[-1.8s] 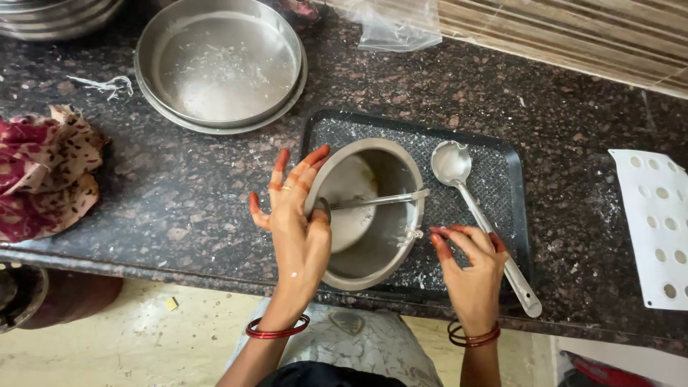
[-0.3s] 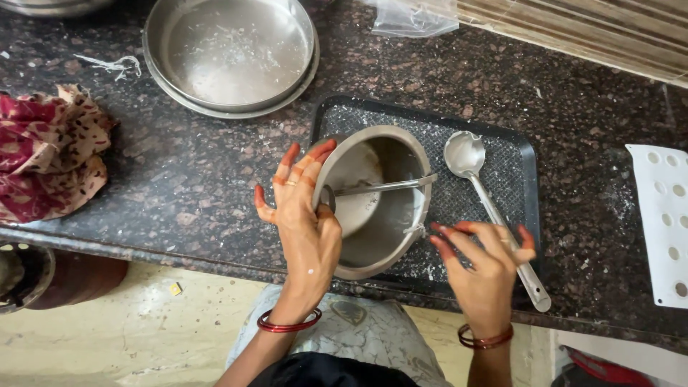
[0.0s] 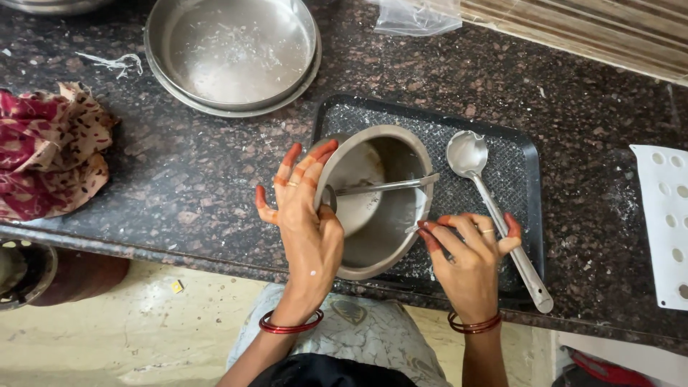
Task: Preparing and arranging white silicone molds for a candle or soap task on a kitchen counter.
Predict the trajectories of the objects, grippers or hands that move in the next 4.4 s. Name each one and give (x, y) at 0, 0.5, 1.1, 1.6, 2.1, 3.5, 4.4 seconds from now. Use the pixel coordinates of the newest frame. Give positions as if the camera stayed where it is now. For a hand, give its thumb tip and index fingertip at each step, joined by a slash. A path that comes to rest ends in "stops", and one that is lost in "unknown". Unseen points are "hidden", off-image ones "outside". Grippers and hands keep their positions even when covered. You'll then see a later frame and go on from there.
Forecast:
steel pot: (374, 201) (373, 199) (341, 195) (161, 238) (169, 244) (155, 158) (155, 158)
large steel serving spoon: (492, 206) (492, 206) (492, 206) (492, 206) (492, 206) (484, 212) (474, 246)
small steel ladle: (374, 188) (373, 187) (349, 186) (182, 210) (187, 217) (192, 153) (192, 153)
small white wax scrap: (415, 227) (422, 236) (406, 229) (392, 224) hidden (256, 51) (256, 51)
left hand: (319, 220)/(334, 152) (316, 219)/(330, 151) (286, 218)/(288, 147) (102, 295)/(41, 206) (106, 298)/(51, 241) (151, 208)/(89, 188) (451, 194)/(446, 178)
right hand: (423, 234)/(427, 227) (438, 248)/(445, 241) (399, 270)/(415, 232) (404, 229)/(409, 221) (360, 59)/(366, 12) (493, 245)/(504, 238) (495, 283)/(508, 269)

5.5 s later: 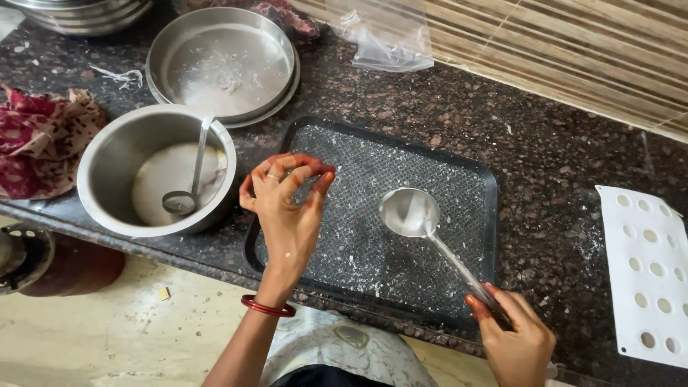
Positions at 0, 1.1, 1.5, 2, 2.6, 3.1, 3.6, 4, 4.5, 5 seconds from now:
large steel serving spoon: (444, 252) (408, 226) (252, 290) outside outside outside outside outside outside outside
left hand: (333, 177)/(325, 172) (254, 233)/(250, 226) (300, 338)/(299, 309) outside outside outside outside outside unknown
right hand: (473, 299)/(486, 283) (446, 282)/(450, 263) (342, 317)/(337, 290) outside outside outside outside outside outside outside

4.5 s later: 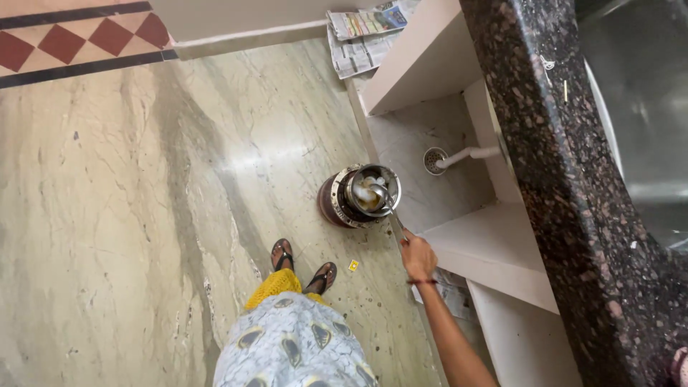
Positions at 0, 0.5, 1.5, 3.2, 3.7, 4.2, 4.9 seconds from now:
large steel serving spoon: (387, 213) (373, 201) (375, 199) (375, 170) (381, 165) (382, 176) (383, 178)
right hand: (404, 240)/(404, 229) (388, 228)/(385, 220) (388, 220)/(387, 218) (387, 194)/(387, 190) (399, 199)/(396, 187) (399, 213)/(398, 200) (395, 214)/(398, 204)

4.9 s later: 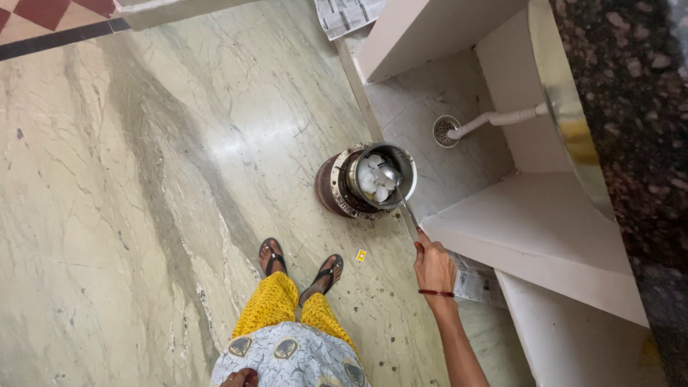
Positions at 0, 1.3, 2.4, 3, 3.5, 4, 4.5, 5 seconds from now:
large steel serving spoon: (401, 199) (401, 195) (403, 197) (401, 203) (385, 202) (396, 203) (386, 209) (388, 210)
left hand: (252, 371)/(253, 367) (248, 371)/(247, 365) (243, 373)/(242, 368) (242, 371)/(241, 365) (240, 372)/(239, 368) (237, 374)/(239, 370) (236, 371)/(236, 364) (234, 372)/(232, 366)
right hand: (418, 243)/(420, 230) (412, 235)/(414, 222) (413, 240)/(413, 228) (411, 252)/(412, 235) (399, 246)/(401, 236) (408, 244)/(412, 235) (407, 250)/(408, 240) (412, 245)/(410, 234)

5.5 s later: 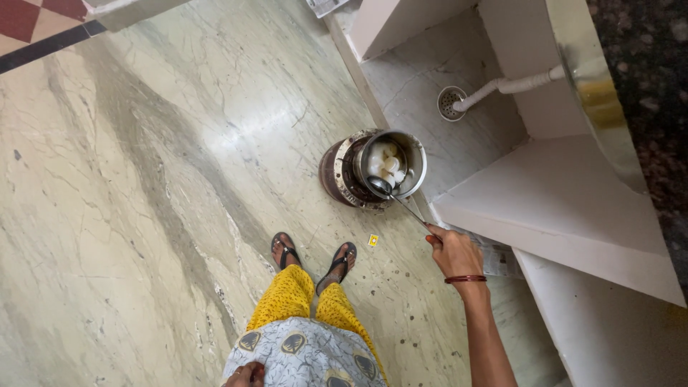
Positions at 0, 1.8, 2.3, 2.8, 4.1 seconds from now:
large steel serving spoon: (401, 202) (502, 222) (531, 230) (528, 233) (454, 218)
right hand: (433, 238)/(429, 227) (507, 259)/(504, 260) (534, 265)/(530, 264) (532, 268)/(526, 265) (480, 237)/(470, 235)

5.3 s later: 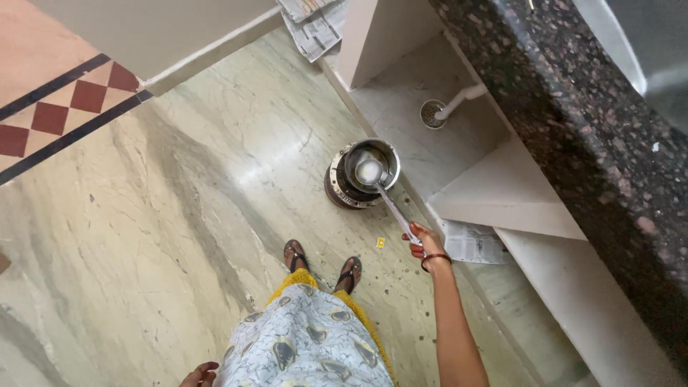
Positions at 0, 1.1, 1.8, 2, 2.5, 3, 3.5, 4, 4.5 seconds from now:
large steel serving spoon: (387, 200) (394, 203) (408, 196) (404, 197) (413, 206) (409, 192) (406, 180) (423, 183) (407, 198)
left hand: (217, 365)/(219, 355) (220, 358)/(223, 348) (224, 349)/(225, 339) (223, 352)/(226, 340) (231, 335)/(233, 328) (245, 321)/(248, 315) (248, 345)/(247, 339) (244, 346)/(243, 338) (243, 317)/(242, 311)
right hand: (414, 225)/(407, 222) (407, 240)/(410, 230) (415, 250)/(421, 238) (409, 243)/(415, 235) (423, 241)/(418, 243) (414, 231)/(418, 222) (418, 227)/(420, 213) (427, 216)/(423, 216) (421, 237)/(417, 239)

